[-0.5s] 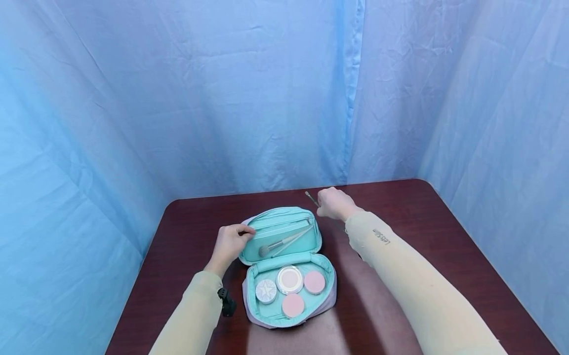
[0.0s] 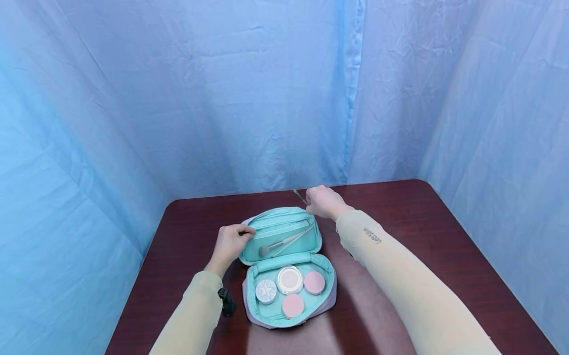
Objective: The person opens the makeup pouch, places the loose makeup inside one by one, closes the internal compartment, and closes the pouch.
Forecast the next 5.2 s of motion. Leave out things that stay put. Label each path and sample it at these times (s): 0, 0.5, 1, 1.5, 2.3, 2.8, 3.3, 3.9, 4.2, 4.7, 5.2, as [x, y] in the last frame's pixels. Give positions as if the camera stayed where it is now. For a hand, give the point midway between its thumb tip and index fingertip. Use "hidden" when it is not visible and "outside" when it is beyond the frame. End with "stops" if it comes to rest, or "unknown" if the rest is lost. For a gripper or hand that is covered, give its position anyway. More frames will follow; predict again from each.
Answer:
thin dark makeup brush: [307, 203] [296, 202] [291, 199] [284, 200] [279, 211] [279, 213] [277, 213] [278, 219] [277, 221] [277, 226] [276, 229]
right hand: [313, 207] [302, 205] [295, 202] [287, 202] [282, 214] [282, 216] [281, 216] [286, 218] [287, 220] [287, 223] [289, 228]

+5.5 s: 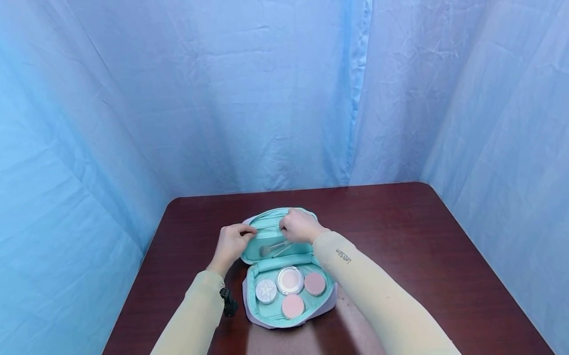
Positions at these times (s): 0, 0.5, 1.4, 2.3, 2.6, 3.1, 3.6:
left hand: [258, 232] [258, 232] [258, 233] [253, 224] stops
right hand: [285, 232] [288, 232] [290, 227] [293, 228] [293, 228] [294, 225] [309, 215]

